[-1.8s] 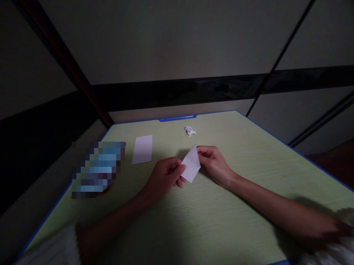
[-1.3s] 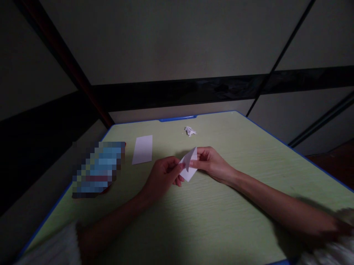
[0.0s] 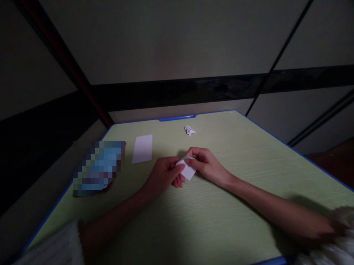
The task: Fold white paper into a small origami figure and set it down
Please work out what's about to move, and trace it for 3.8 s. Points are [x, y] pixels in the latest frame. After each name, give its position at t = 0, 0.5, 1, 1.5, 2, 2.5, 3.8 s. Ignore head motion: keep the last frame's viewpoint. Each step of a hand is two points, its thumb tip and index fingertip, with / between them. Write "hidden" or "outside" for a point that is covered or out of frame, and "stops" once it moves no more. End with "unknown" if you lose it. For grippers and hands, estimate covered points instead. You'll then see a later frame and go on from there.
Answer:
left hand: [186, 166]/[185, 174] [186, 163]/[184, 169] [186, 167]/[186, 165] [186, 164]/[187, 165] [185, 164]/[185, 169] [184, 163]/[185, 172] [187, 163]/[184, 173]
right hand: [185, 161]/[189, 164] [187, 162]/[182, 161] [191, 159]/[184, 160] [190, 162]/[182, 160] [186, 157]/[188, 162] [186, 161]/[188, 165] [188, 158]/[190, 163]

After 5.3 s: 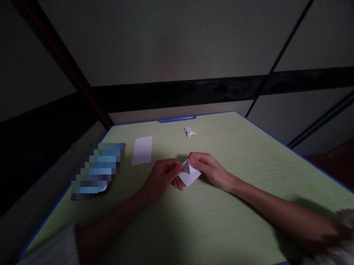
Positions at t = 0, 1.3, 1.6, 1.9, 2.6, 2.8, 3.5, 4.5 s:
folded white paper: [189, 173] [183, 176] [183, 169] [180, 164] [181, 168] [180, 169] stops
left hand: [187, 165]/[185, 176] [185, 165]/[182, 175] [185, 165]/[182, 173] [181, 159]/[180, 167] [182, 162]/[180, 171] stops
right hand: [188, 160]/[193, 172] [182, 168]/[189, 175] [183, 165]/[188, 170] [185, 168]/[186, 165] [188, 164]/[184, 162] [187, 167]/[184, 169] [187, 163]/[185, 159] [186, 169]/[182, 169]

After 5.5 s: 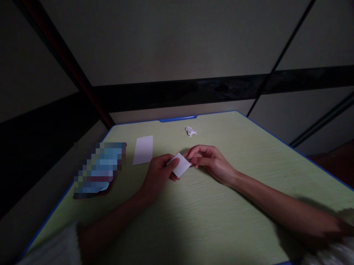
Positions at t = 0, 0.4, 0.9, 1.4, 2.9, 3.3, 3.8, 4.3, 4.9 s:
folded white paper: [179, 165] [180, 166] [182, 168] [186, 168] [184, 173] [186, 176] [189, 182] [183, 167] [188, 162]
left hand: [181, 159]/[181, 167] [182, 160]/[182, 167] [183, 162]/[183, 171] [185, 166]/[186, 171] [189, 169]/[186, 178] [193, 171]/[185, 180] [194, 178]/[186, 184] [185, 164]/[181, 169] [183, 161]/[181, 172]
right hand: [191, 161]/[190, 158] [189, 166]/[187, 164] [187, 165]/[186, 165] [187, 160]/[189, 163] [185, 163]/[191, 170] [184, 166]/[191, 172] [186, 170]/[196, 176] [185, 168]/[190, 167] [185, 164]/[190, 165]

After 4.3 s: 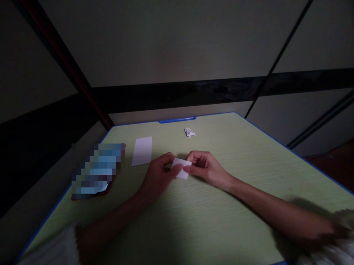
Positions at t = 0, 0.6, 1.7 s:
left hand: [183, 166]/[179, 170] [181, 163]/[179, 173] [181, 173]/[185, 176]
right hand: [183, 170]/[188, 168] [183, 165]/[188, 166] [184, 162]/[189, 165]

